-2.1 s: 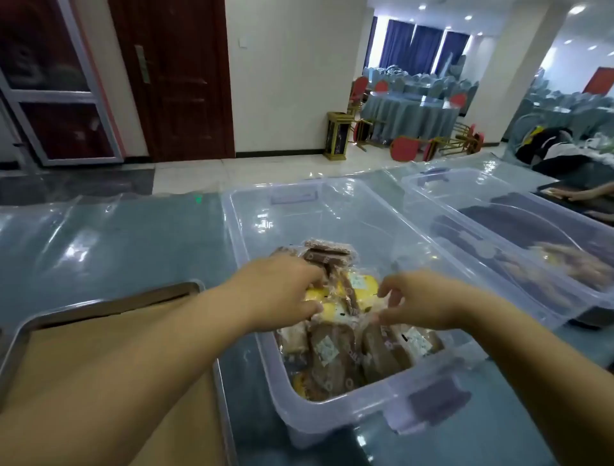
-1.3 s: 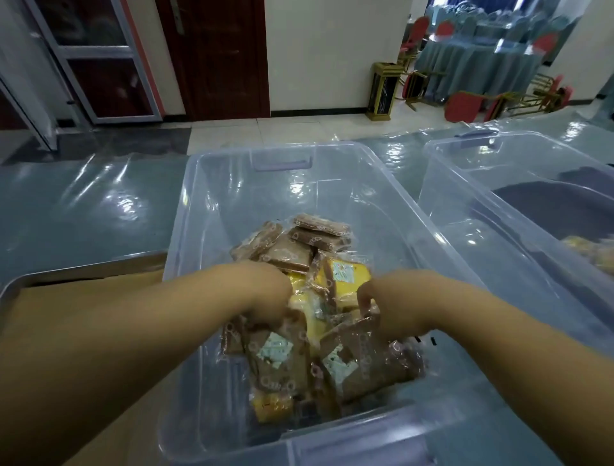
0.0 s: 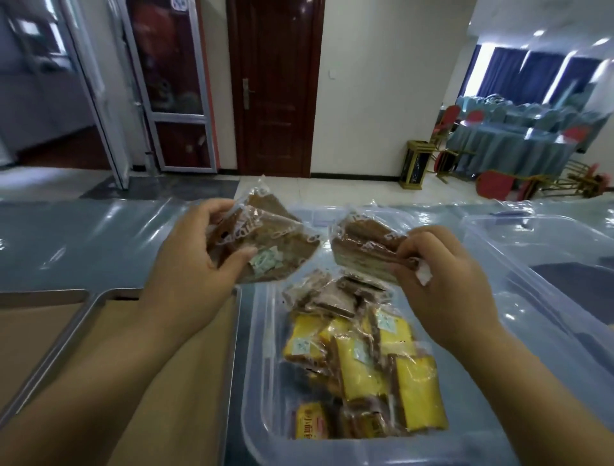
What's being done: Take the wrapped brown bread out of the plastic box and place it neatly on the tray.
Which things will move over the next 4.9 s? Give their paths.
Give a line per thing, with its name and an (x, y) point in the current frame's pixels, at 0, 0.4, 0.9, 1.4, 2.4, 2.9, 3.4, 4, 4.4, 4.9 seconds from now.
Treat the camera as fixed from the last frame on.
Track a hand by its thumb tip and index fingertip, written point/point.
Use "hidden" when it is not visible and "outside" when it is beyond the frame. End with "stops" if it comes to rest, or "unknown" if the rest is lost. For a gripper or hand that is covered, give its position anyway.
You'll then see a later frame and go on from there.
wrapped brown bread slices: (267, 244) (48, 281) (56, 347) (183, 305) (169, 308) (184, 308) stops
wrapped brown bread slices: (369, 248) (167, 249) (147, 359) (212, 316) (203, 304) (212, 300) stops
wrapped brown bread slices: (307, 288) (307, 288) (307, 288) (307, 288) (307, 288) (307, 288) (307, 288) (330, 273) (322, 276) (332, 237)
wrapped brown bread slices: (363, 286) (363, 286) (363, 286) (363, 286) (363, 286) (363, 286) (363, 286) (353, 280) (351, 282) (375, 244)
left hand: (258, 246)/(242, 206) (30, 286)/outside (55, 343)/(24, 330) (180, 318)/(170, 310) (156, 344)/(161, 323) (105, 323)/(110, 319) (317, 290)/(307, 284) (319, 311)/(334, 277) (322, 319)/(331, 287) (332, 240)/(323, 249)
right hand: (395, 267)/(400, 256) (170, 260)/(182, 246) (148, 325)/(151, 323) (210, 309)/(212, 307) (200, 319)/(207, 304) (165, 305)/(179, 273) (368, 297)/(371, 280) (359, 291)/(364, 269) (364, 300)/(364, 283) (395, 238)/(395, 238)

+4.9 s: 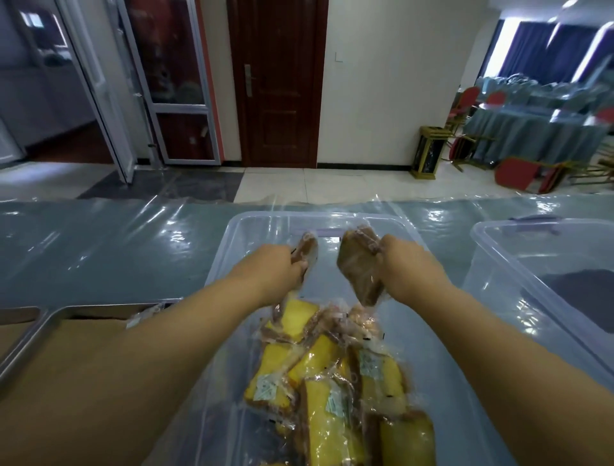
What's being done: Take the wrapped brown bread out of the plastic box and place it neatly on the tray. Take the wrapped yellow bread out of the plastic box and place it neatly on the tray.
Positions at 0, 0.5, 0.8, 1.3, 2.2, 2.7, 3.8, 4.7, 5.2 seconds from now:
wrapped brown bread slices: (304, 256) (128, 226) outside outside (81, 338) (53, 334) (38, 328) (70, 342) (70, 342)
wrapped brown bread slices: (361, 262) (273, 219) (68, 287) (64, 371) (108, 342) (103, 347) (81, 344) (105, 340) (105, 340)
wrapped yellow bread slices: (330, 418) (330, 418) (330, 418) (330, 418) (330, 418) (330, 418) (330, 418) (330, 418) (333, 430)
wrapped yellow bread slices: (407, 440) (407, 440) (407, 440) (407, 440) (407, 440) (407, 440) (407, 440) (407, 440) outside
left hand: (304, 259)/(293, 270) (69, 218)/(93, 225) outside outside (49, 364)/(59, 323) (30, 343)/(33, 306) outside/(10, 363) (297, 423)/(303, 377) (337, 412)/(313, 387)
right hand: (385, 256)/(385, 256) (299, 203)/(283, 218) (37, 276)/(10, 296) (54, 355)/(48, 366) (55, 329)/(67, 322) (55, 359)/(72, 334) (41, 375)/(64, 353) (370, 426)/(364, 364) (398, 433)/(389, 391)

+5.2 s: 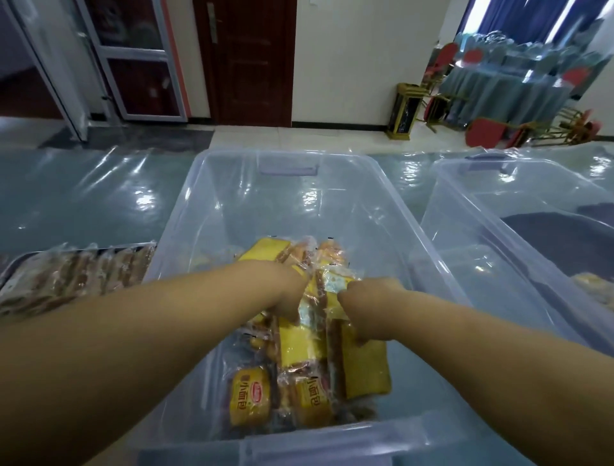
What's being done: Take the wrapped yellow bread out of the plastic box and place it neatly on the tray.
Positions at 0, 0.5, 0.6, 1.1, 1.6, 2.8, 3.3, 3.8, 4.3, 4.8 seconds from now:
wrapped yellow bread slices: (300, 336) (295, 330) (289, 328) (256, 265) (302, 299) (59, 160) outside outside outside outside
wrapped yellow bread slices: (363, 360) (355, 315) (354, 319) (352, 316) (368, 317) (232, 207) outside outside outside outside
left hand: (303, 318)/(282, 302) (288, 326)/(271, 295) (283, 321)/(269, 287) (259, 255)/(268, 232) (320, 274)/(324, 256) (27, 152)/(1, 105) outside outside outside outside
right hand: (356, 333)/(349, 303) (344, 296)/(340, 270) (341, 300)/(340, 274) (343, 294)/(340, 267) (357, 302)/(354, 272) (230, 191)/(244, 145) outside outside outside outside

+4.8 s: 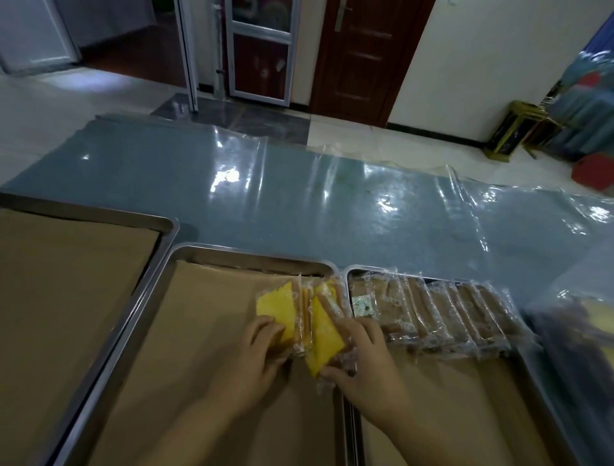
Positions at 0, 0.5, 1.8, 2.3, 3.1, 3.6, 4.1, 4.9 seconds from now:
wrapped yellow bread slices: (283, 312) (291, 281) (291, 297) stops
wrapped yellow bread slices: (325, 329) (325, 293) (325, 288) stops
left hand: (284, 353)/(283, 324) (288, 313)/(290, 285) outside outside outside outside outside/(612, 314) outside
right hand: (317, 373)/(331, 316) (306, 319)/(337, 288) outside outside outside outside outside outside

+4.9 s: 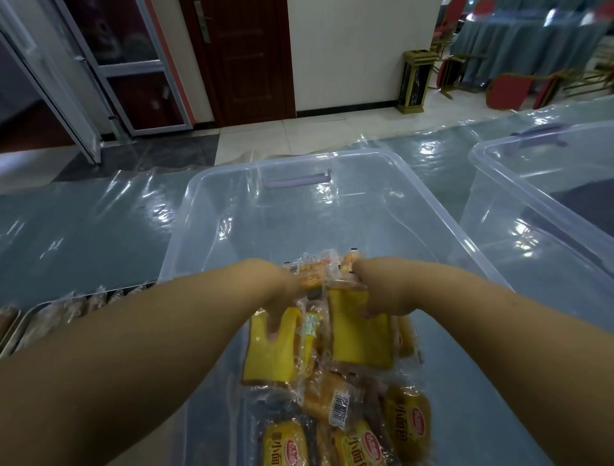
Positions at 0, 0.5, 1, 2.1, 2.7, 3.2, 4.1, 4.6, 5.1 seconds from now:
wrapped yellow bread slices: (272, 346) (260, 333) (258, 329) hidden outside outside outside outside outside
wrapped yellow bread slices: (360, 327) (331, 350) (332, 353) hidden outside outside outside outside outside
left hand: (274, 338)/(297, 294) (259, 324)/(282, 282) (262, 322)/(275, 280) unknown
right hand: (358, 313)/(354, 282) (316, 316)/(313, 301) (313, 322)/(330, 298) unknown

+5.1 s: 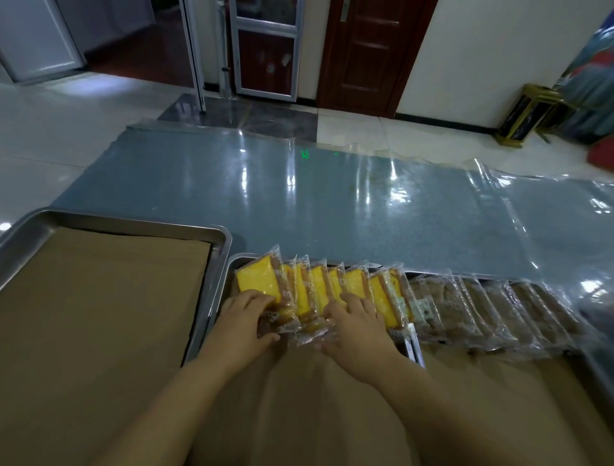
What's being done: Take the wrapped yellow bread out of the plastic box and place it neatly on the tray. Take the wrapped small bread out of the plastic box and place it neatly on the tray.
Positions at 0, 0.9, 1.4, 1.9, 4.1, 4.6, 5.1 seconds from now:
wrapped yellow bread slices: (264, 285) (274, 304) (274, 304) hidden hidden hidden hidden
wrapped yellow bread slices: (315, 293) (320, 306) (320, 306) hidden hidden hidden hidden
left hand: (281, 332)/(276, 292) outside outside outside unknown
right hand: (316, 338)/(321, 308) outside outside outside outside outside outside

